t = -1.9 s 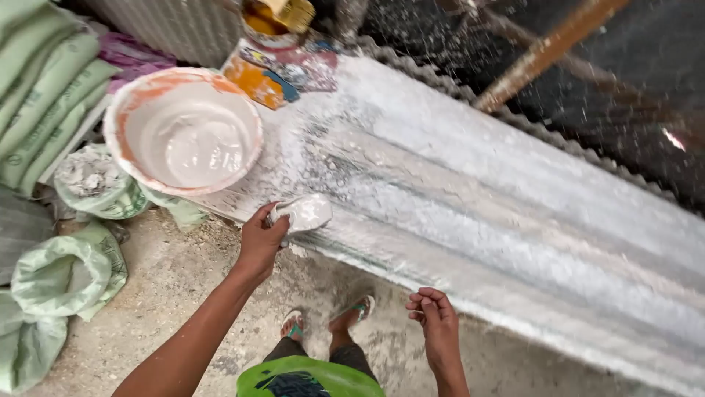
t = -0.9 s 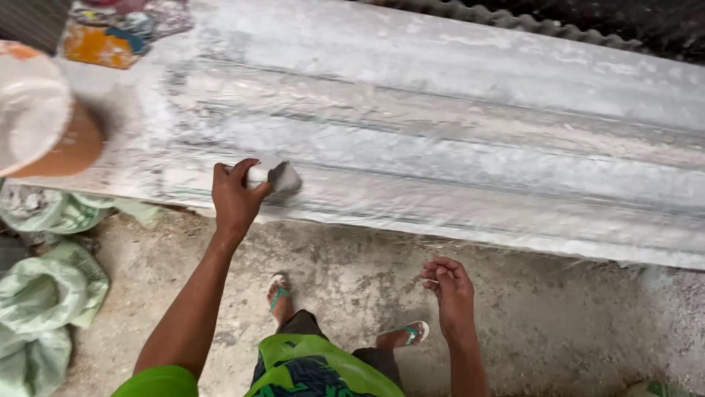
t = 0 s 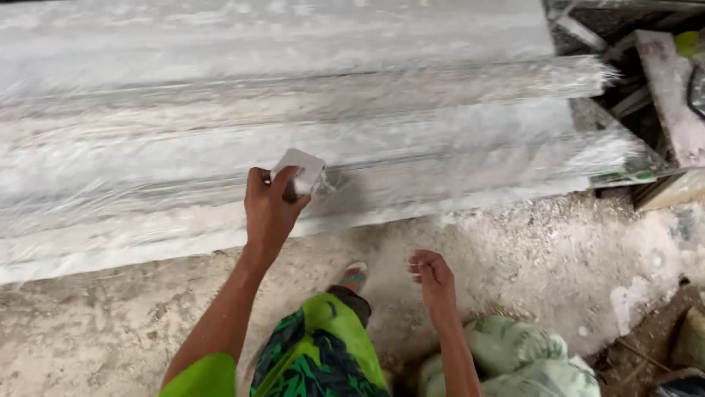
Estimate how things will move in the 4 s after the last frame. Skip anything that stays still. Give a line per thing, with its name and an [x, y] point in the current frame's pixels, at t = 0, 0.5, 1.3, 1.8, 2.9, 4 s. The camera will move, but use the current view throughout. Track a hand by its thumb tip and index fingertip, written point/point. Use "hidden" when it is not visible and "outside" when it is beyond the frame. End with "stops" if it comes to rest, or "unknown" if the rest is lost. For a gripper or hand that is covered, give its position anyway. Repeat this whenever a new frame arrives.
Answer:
small plaster-coated plastic scoop: [301, 173] [520, 149] [643, 128] [451, 166] outside outside
left hand: [301, 194]/[293, 168] [501, 171]/[510, 149] [633, 142]/[619, 121] [463, 158]/[430, 157] outside outside
right hand: [425, 263]/[416, 254] [544, 211]/[534, 207] [618, 174]/[602, 169] [541, 160]/[534, 156] outside outside

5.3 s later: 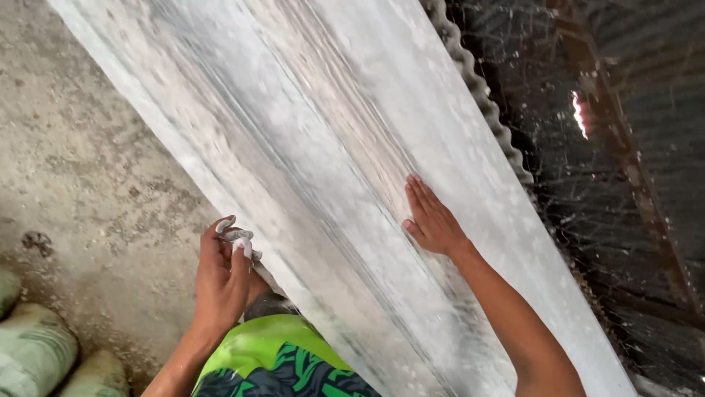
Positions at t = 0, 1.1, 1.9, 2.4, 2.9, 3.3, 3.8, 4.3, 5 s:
left hand: [237, 247]/[233, 220] outside outside outside [182, 260]/[160, 231] [42, 82]/[32, 62] outside outside outside
right hand: [404, 221]/[407, 186] outside outside [460, 305]/[474, 280] [337, 134]/[350, 95] outside outside outside outside

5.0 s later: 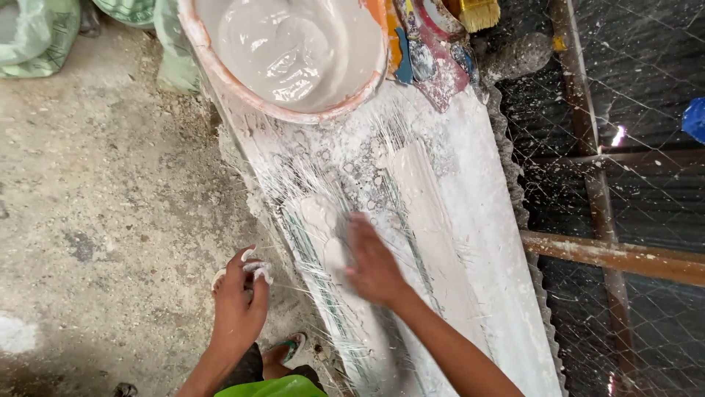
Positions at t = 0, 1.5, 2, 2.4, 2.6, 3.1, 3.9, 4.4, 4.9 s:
left hand: [260, 277]/[256, 250] outside outside outside outside outside outside outside outside
right hand: [333, 264]/[346, 218] outside outside outside outside outside outside outside outside

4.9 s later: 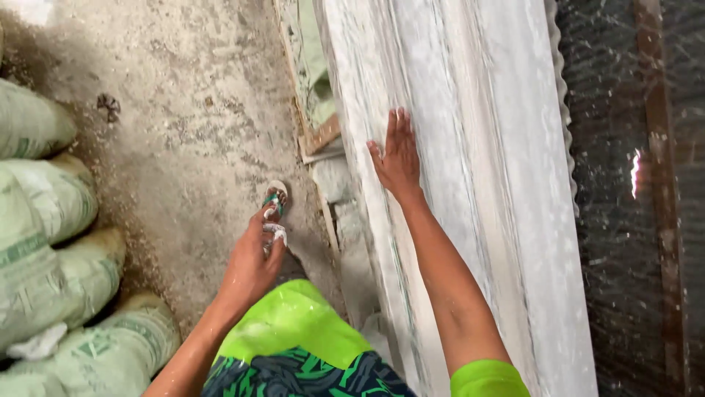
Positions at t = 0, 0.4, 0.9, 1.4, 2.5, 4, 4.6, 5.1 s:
left hand: [279, 240]/[272, 208] outside outside outside outside outside/[371, 18] [407, 219]/[413, 233] [442, 384]/[448, 389]
right hand: [369, 142]/[391, 112] outside outside outside outside outside/[363, 26] [391, 205]/[406, 229] [432, 383]/outside

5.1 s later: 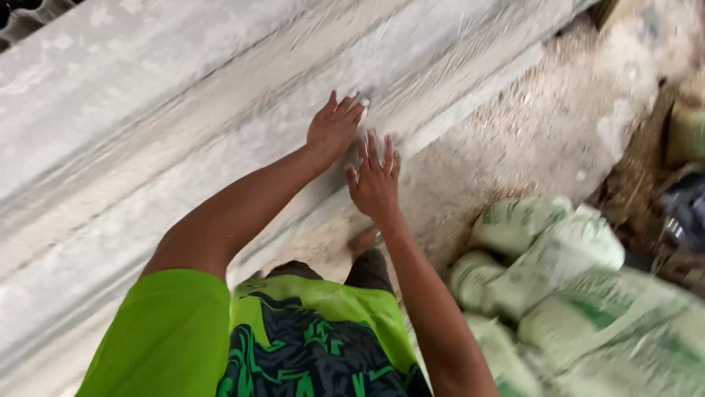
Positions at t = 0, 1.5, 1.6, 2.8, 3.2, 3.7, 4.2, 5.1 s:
left hand: [355, 130]/[361, 114] outside outside [534, 27]/[535, 30] [519, 32]/[516, 37] [548, 26]/[527, 19] [558, 26]/[532, 20] [547, 66]/[517, 61]
right hand: [347, 168]/[360, 138] outside outside outside [540, 20]/[531, 10] [531, 27]/[526, 19] [537, 21]/[532, 16] [520, 48]/[494, 40]

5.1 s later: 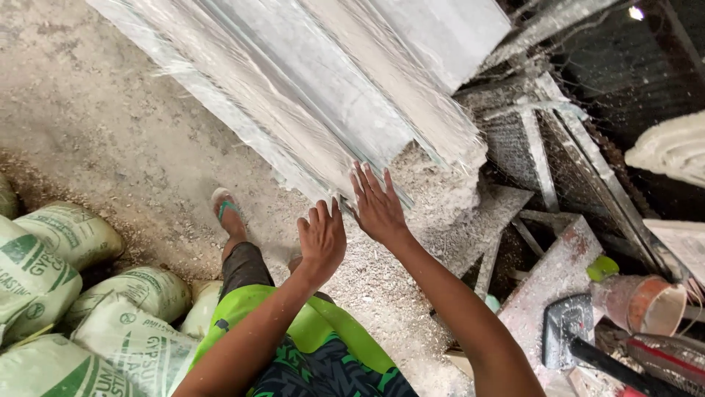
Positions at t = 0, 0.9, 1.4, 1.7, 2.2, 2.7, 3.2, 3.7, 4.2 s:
left hand: [330, 229]/[333, 202] outside outside outside outside outside outside outside outside
right hand: [350, 206]/[350, 173] outside outside outside outside outside outside outside outside

